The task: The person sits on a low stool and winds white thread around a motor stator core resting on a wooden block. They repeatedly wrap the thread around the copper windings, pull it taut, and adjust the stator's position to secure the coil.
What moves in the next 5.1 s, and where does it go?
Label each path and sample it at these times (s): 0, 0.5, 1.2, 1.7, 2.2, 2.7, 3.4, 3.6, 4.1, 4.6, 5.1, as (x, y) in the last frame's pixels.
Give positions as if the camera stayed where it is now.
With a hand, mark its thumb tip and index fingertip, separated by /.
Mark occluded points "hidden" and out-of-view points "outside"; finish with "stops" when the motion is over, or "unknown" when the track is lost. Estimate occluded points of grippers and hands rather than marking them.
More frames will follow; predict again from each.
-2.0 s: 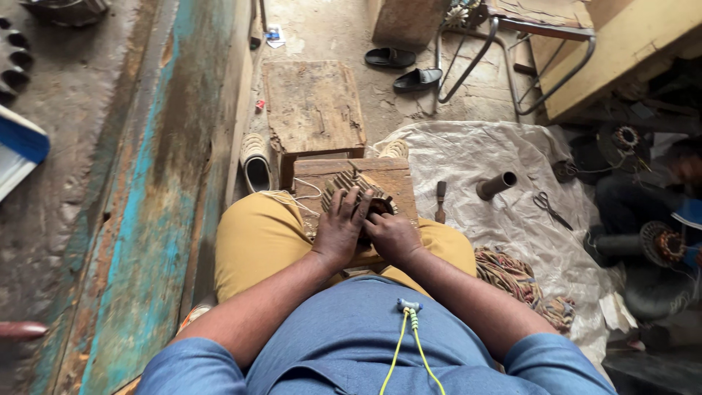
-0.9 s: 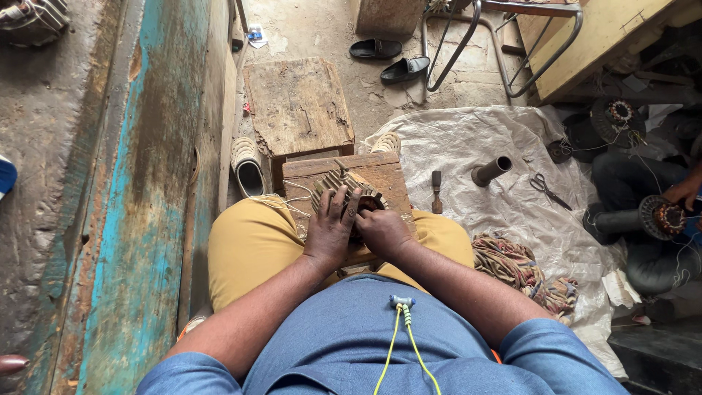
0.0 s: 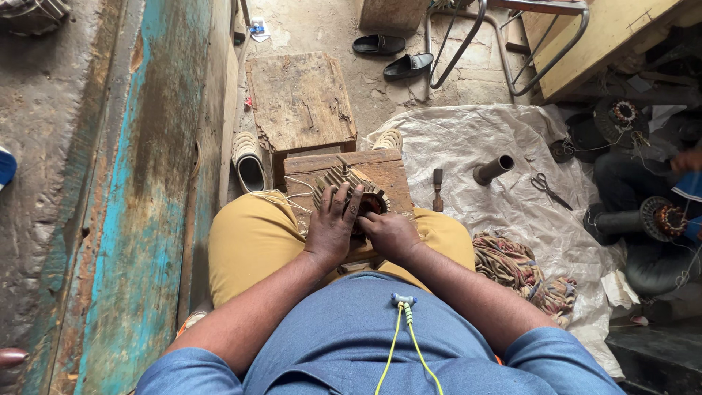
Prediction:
left hand: (346, 228)/(360, 189) (344, 229)/(359, 188) (360, 245)/(357, 187) (362, 238)/(354, 182) (352, 229)/(359, 184) (360, 244)/(359, 186) (363, 244)/(359, 187) (361, 242)/(359, 187) (362, 241)/(358, 187) (362, 239)/(357, 187) (361, 235)/(357, 186)
right hand: (369, 232)/(364, 223) (368, 234)/(364, 225) (387, 239)/(369, 221) (384, 226)/(375, 216) (375, 226)/(364, 214) (366, 226)/(367, 223) stops

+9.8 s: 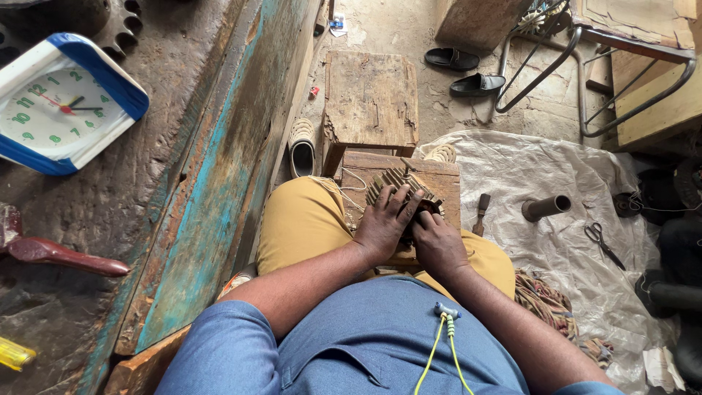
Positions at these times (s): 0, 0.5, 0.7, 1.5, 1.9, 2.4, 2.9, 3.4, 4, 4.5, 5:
finned motor stator with copper windings: (404, 197) (404, 198) (404, 198) (402, 199) (402, 187) (395, 175) (396, 173) (405, 177) (406, 177) (406, 184) (403, 183)
white thread: (352, 189) (352, 190) (352, 189) (351, 190) (388, 226) (388, 226) (388, 226) (397, 232) (397, 233) (393, 236) (400, 224)
left hand: (407, 247)/(420, 192) (407, 246)/(419, 191) (408, 246)/(420, 192) (391, 222)/(417, 183) (398, 222)/(410, 157) (397, 203)/(405, 137) (397, 172)/(399, 147) (403, 179)/(396, 179) (405, 189)/(399, 180) (405, 186)/(402, 179) (394, 190)/(393, 178)
right hand: (419, 237)/(416, 227) (417, 235)/(415, 225) (415, 235)/(414, 229) (418, 232)/(414, 222) (407, 205)/(412, 204) (404, 181)/(407, 177) (407, 172)/(407, 165) (416, 180)/(421, 170) (418, 179)/(421, 170) (436, 212)/(433, 197) (397, 250)/(384, 222)

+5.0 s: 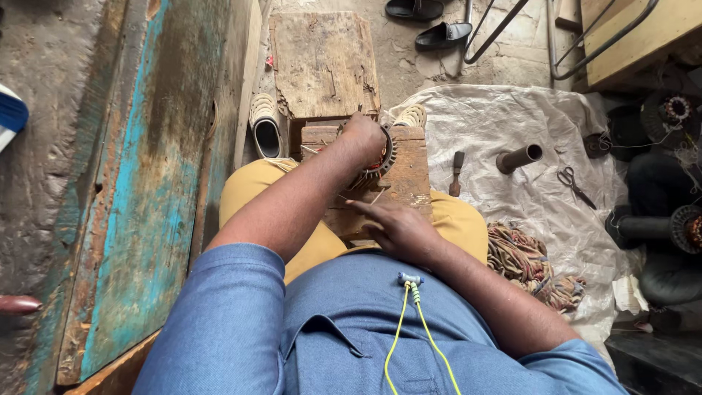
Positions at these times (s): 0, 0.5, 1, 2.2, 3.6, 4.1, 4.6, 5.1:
white thread: (373, 201) (358, 205) (362, 205) (361, 199) (374, 191) (387, 200) (374, 193) (372, 195)
right hand: (368, 231)/(351, 203) (440, 233)/(445, 221) (438, 236)/(445, 220) (384, 160)/(378, 154) (390, 192)/(391, 183) (392, 220)/(390, 211) (394, 211)/(397, 209) (366, 232)/(358, 221)

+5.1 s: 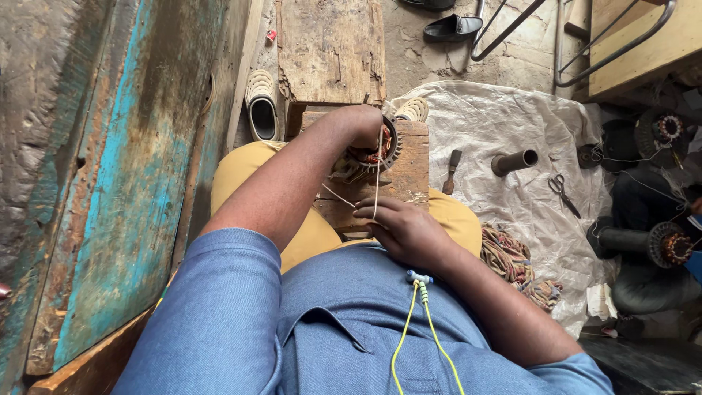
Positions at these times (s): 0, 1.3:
white thread: (376, 189) (387, 154)
left hand: (368, 146)/(366, 142) (376, 160)/(375, 157)
right hand: (369, 230)/(362, 217) (398, 165)/(396, 148)

